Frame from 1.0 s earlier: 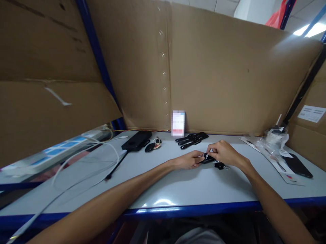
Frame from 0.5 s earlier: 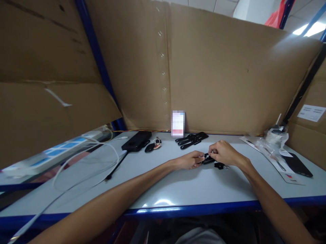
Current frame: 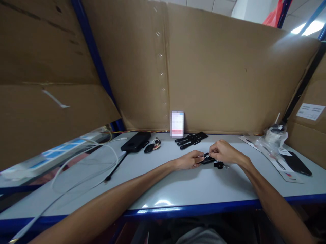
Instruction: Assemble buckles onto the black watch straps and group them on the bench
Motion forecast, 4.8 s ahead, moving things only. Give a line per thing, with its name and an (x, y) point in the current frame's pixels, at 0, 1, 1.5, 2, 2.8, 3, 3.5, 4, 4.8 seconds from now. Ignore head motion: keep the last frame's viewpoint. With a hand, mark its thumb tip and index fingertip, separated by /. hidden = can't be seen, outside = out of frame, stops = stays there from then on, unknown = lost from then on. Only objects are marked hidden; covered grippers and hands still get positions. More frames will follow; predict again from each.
black watch strap with buckle: (208, 159) (207, 156) (238, 138) (237, 143) stops
black watch strap: hidden hidden hidden (192, 140) (198, 150) (198, 150) (192, 143) (194, 142) (197, 141)
square metal buckle plate: hidden hidden (220, 157) (220, 157) (220, 157) (220, 157) (218, 156) (207, 158) (208, 148)
left hand: (209, 159)/(200, 161) (207, 156)/(202, 161) (204, 153)/(199, 159) (190, 142)/(189, 142) (195, 151)/(191, 151) (196, 153)/(193, 152) (197, 145)/(192, 146) (196, 142)/(194, 146) (197, 140)/(196, 149)
right hand: (213, 155)/(216, 159) (209, 148)/(216, 154) (245, 138)/(246, 142) (245, 144)/(246, 144) (223, 144)/(228, 146) (215, 157)/(220, 155) (215, 152)/(219, 152) (206, 162)/(209, 157) (204, 149)/(210, 147)

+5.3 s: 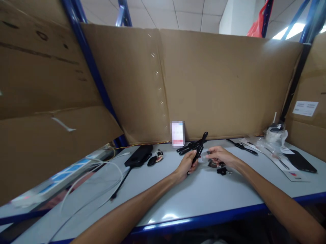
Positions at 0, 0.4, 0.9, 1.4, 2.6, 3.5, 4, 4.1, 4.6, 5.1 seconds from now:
square metal buckle plate: (205, 156) (204, 155) (206, 151) (204, 156) (201, 151) (197, 148) (197, 149) (196, 149) (199, 148) (201, 150)
right hand: (204, 157)/(211, 156) (204, 154)/(208, 156) (208, 148)/(210, 149) (206, 152)/(209, 152) (205, 151)/(207, 154) (202, 154)/(203, 157) (200, 154)/(202, 158) (201, 154)/(203, 158) (203, 153)/(206, 157) (204, 153)/(205, 155)

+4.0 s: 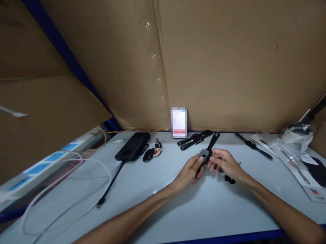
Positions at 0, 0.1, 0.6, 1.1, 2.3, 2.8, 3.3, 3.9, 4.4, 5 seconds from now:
black watch strap: (206, 156) (206, 156) (209, 153) (210, 153) (205, 153) (209, 159) (214, 164) (213, 164) (213, 163) (214, 161)
square metal buckle plate: (205, 155) (205, 155) (208, 152) (208, 153) (205, 150) (208, 157) (213, 161) hidden hidden hidden
small black buckle piece: (230, 179) (230, 179) (230, 179) (230, 179) (230, 179) (229, 174) (220, 159) (215, 163) stops
left hand: (207, 156)/(204, 165) (207, 156)/(205, 165) (210, 156)/(208, 162) (211, 157)/(208, 161) (207, 153)/(205, 161) (210, 160)/(209, 168) (215, 163)/(212, 171) (213, 160)/(212, 171) (215, 163)/(210, 170) (216, 164)/(211, 169)
right hand: (208, 158)/(209, 161) (208, 158)/(210, 162) (211, 156)/(214, 160) (211, 155)/(212, 157) (231, 161)/(232, 163) (230, 179)/(231, 175) (219, 160)/(223, 154) (214, 158)/(218, 158) (213, 155)/(223, 157) (217, 166)/(215, 167)

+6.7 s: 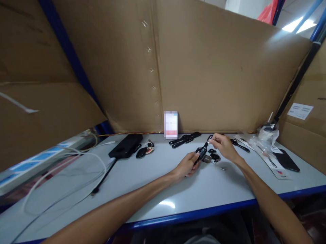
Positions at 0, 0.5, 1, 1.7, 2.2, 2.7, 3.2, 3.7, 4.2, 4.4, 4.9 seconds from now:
left hand: (202, 152)/(199, 160) (200, 151)/(199, 160) (200, 154)/(197, 157) (200, 156)/(198, 156) (198, 157)/(198, 156) (199, 157)/(197, 157) (199, 158)/(198, 157) (199, 158)/(199, 157) (199, 158)/(199, 157) (199, 158)/(199, 156) (201, 154)/(197, 156)
right hand: (209, 139)/(213, 145) (200, 148)/(201, 151) (199, 151)/(200, 152) (199, 151)/(197, 150) (197, 150)/(202, 153) (195, 149)/(201, 155) (198, 148)/(203, 154) (196, 150)/(204, 157) (198, 149)/(203, 155) (197, 147)/(202, 155) (203, 141)/(205, 146)

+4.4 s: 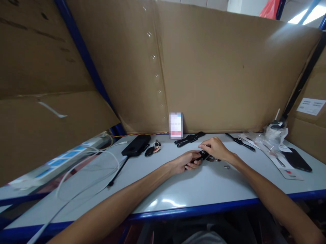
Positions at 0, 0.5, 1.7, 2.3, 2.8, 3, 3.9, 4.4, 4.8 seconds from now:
black watch strap: (203, 155) (203, 153) (199, 145) stops
small black buckle piece: (203, 155) (203, 152) (199, 145) stops
left hand: (203, 157)/(203, 155) (204, 152)/(201, 155) (200, 147)/(198, 152) stops
right hand: (200, 146)/(206, 153) (206, 140)/(209, 145) (201, 145)/(202, 149) (201, 148)/(202, 149) stops

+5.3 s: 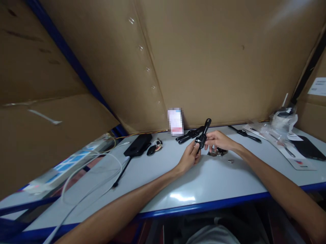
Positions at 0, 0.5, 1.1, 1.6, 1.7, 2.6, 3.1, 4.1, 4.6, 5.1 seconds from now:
black watch strap: (201, 140) (201, 142) (202, 142) (199, 142) (200, 141) (206, 148) (200, 151) (200, 151) (203, 142) (205, 147)
small black buckle piece: (201, 140) (201, 142) (201, 141) (199, 141) (200, 140) (206, 148) (200, 150) (200, 151) (203, 141) (205, 145)
left hand: (202, 143)/(201, 148) (203, 142)/(202, 147) (203, 145)/(202, 148) (201, 145)/(197, 147) (203, 146)/(197, 147) (204, 144)/(200, 154) (201, 154)/(194, 157) (203, 154)/(193, 159) (203, 140)/(198, 148) (207, 146)/(201, 151)
right hand: (204, 144)/(203, 145) (204, 137)/(208, 140) (202, 140)/(203, 149) (217, 122)/(221, 130) (218, 121)/(223, 131) (214, 140)/(211, 142) (208, 152)/(199, 148) (209, 153)/(200, 151) (216, 123)/(213, 126) (215, 125)/(215, 121)

